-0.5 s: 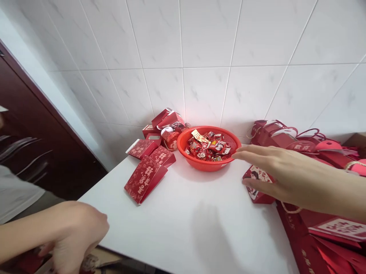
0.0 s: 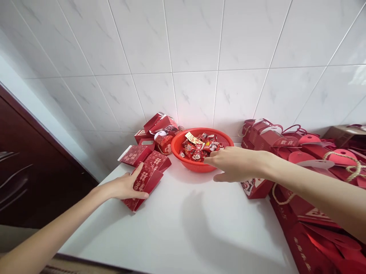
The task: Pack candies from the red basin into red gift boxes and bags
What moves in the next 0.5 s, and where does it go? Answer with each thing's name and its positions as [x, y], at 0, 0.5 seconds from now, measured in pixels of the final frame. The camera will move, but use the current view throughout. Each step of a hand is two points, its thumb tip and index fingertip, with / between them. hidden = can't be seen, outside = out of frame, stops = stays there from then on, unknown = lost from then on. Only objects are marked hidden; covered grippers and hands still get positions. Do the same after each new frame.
red floral-patterned folding gift box: [144, 183] [152, 191]
left hand: [150, 193]/[141, 165] [164, 166]/[164, 180]
right hand: [217, 176]/[213, 172] [167, 186]/[162, 171]

